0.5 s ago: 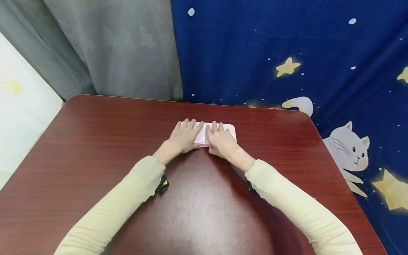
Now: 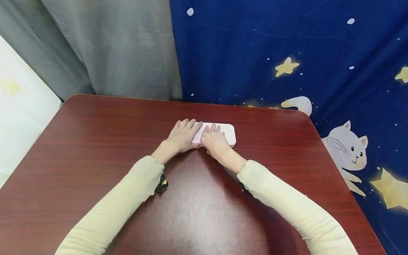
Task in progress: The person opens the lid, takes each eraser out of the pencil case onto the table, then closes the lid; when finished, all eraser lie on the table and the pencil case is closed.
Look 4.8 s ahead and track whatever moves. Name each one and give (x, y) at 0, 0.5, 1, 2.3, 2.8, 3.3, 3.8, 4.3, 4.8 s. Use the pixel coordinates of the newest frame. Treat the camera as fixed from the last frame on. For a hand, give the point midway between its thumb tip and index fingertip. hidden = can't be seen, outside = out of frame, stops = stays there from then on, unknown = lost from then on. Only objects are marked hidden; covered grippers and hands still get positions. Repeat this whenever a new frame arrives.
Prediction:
pink pencil case lid: (205, 132) (205, 132) (205, 132) (206, 131) (206, 126) (208, 116) (207, 112) stops
right hand: (204, 136) (204, 130) (204, 130) (212, 135) (219, 128) (228, 116) stops

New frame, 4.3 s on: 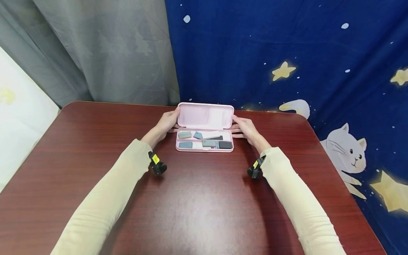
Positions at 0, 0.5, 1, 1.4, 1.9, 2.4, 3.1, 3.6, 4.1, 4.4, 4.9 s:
left hand: (176, 111) (176, 114) (175, 115) (175, 116) (174, 118) (174, 119) (174, 120) (174, 120) (179, 124) (187, 129) (194, 129)
right hand: (227, 118) (229, 121) (227, 121) (227, 122) (230, 126) (226, 129) (227, 135) unknown

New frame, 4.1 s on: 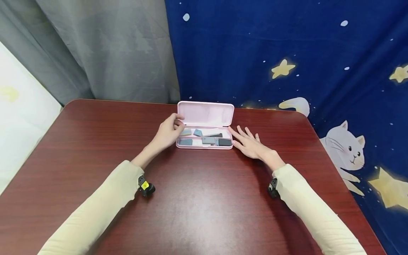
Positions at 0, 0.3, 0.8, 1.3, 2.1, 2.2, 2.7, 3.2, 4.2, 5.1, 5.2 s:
long white eraser: (211, 132) (211, 132) (211, 132) (211, 132) (212, 132) (212, 132) (211, 130) (208, 127) (203, 133) (190, 153) (189, 157)
left hand: (179, 121) (187, 126) (194, 127) (201, 123) (208, 129) (210, 130) (209, 127) (205, 122) (200, 129) (186, 149) (185, 152)

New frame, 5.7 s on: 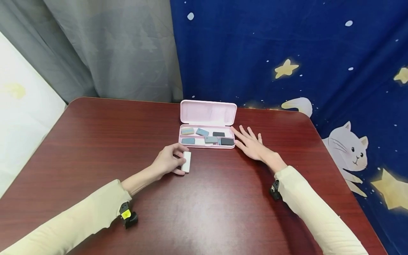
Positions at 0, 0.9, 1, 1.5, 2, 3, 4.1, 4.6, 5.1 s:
left hand: (183, 157) (181, 158) (180, 158) (178, 149) (191, 133) (187, 138) (188, 132) (188, 135) (189, 135)

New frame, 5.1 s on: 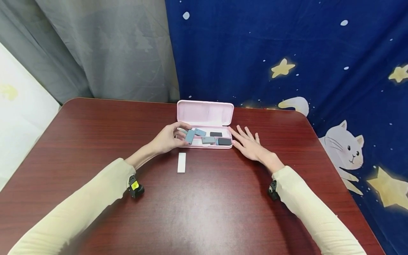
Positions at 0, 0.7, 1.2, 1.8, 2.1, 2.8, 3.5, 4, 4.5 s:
blue eraser: (190, 137) (192, 139) (195, 150) (202, 160) (217, 160) (228, 162) stops
left hand: (186, 136) (188, 138) (191, 152) (200, 163) (215, 162) (226, 163) stops

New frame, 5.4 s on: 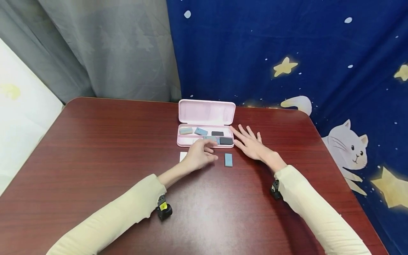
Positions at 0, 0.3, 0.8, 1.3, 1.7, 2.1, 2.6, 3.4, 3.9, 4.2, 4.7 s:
gray-green eraser: (186, 130) (186, 130) (186, 130) (186, 130) (189, 130) (190, 131) (192, 124) (197, 124) (198, 128) (199, 131) (204, 142)
left hand: (214, 152) (203, 136) (183, 123) (183, 127) (186, 128) (187, 129) (191, 123) (193, 125) (195, 129) (197, 132) (201, 144)

